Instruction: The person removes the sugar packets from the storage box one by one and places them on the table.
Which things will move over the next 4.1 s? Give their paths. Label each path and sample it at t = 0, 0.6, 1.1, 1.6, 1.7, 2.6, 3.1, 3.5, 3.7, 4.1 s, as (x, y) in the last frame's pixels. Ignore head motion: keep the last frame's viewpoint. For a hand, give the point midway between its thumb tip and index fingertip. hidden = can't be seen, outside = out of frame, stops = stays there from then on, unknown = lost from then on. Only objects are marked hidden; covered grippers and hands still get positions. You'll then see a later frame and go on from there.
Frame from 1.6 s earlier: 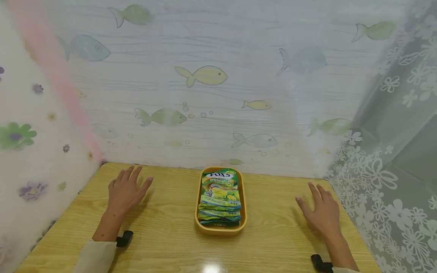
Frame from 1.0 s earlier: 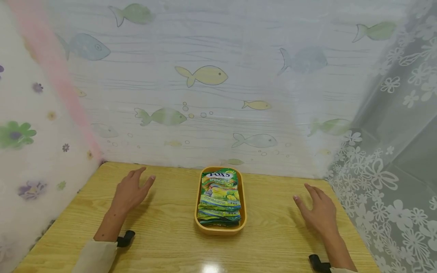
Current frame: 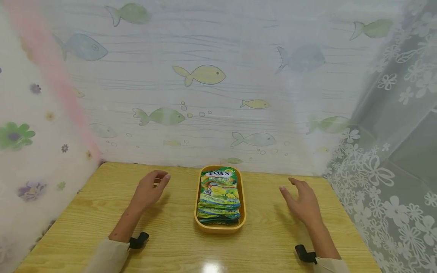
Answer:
left hand: (167, 175) (184, 175) (192, 173) (197, 177) (197, 177) (198, 181) stops
right hand: (283, 183) (272, 178) (261, 173) (246, 173) (243, 173) (234, 180) (229, 182) stops

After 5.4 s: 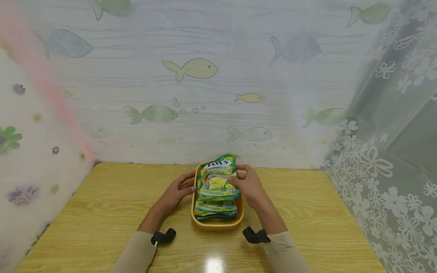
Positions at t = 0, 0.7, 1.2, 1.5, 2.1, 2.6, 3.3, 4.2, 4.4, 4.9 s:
green Fox's candy packet: (218, 178) (230, 175) (237, 175) (241, 175) (251, 173) (257, 175) (262, 178) (261, 181) stops
right hand: (231, 172) (242, 169) (248, 169) (253, 169) (263, 167) (268, 170) (272, 173) (272, 178) stops

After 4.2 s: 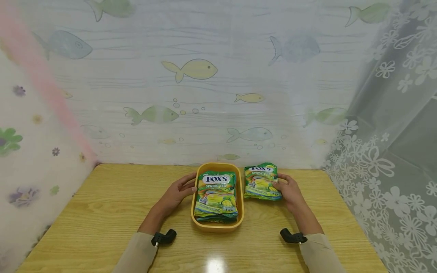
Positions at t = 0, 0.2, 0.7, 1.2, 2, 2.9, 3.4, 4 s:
right hand: (273, 178) (273, 178) (273, 178) (277, 179) (276, 173) (263, 171) (254, 172) (245, 172)

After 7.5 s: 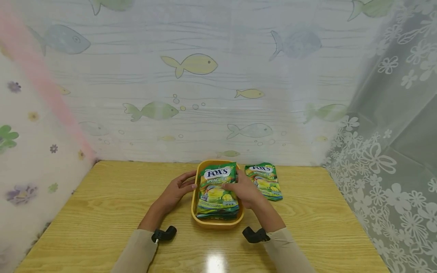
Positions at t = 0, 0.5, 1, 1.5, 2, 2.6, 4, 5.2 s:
green Fox's candy packet: (218, 187) (222, 186) (226, 184) (231, 182) (237, 183) (245, 183) (268, 180) (283, 177)
right hand: (224, 176) (231, 176) (237, 174) (242, 173) (245, 174) (253, 174) (273, 173) (290, 171)

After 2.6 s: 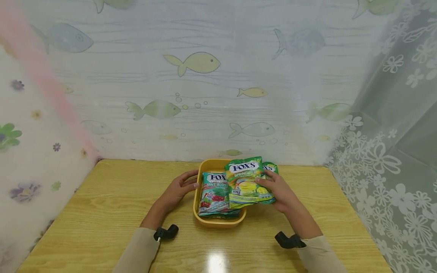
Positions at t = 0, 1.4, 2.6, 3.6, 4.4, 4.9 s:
green Fox's candy packet: (247, 182) (270, 180) (285, 176) (297, 176) (301, 178) (301, 180)
right hand: (255, 174) (276, 172) (292, 171) (304, 172) (313, 177) (312, 178)

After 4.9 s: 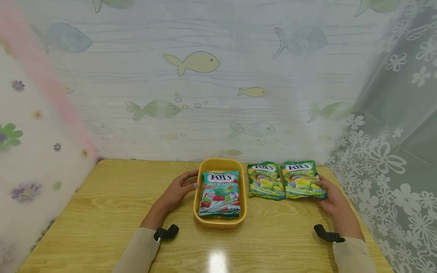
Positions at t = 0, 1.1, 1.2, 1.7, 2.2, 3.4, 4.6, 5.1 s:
right hand: (314, 178) (317, 177) (318, 176) (322, 175) (320, 169) (290, 166) (251, 170) (240, 177)

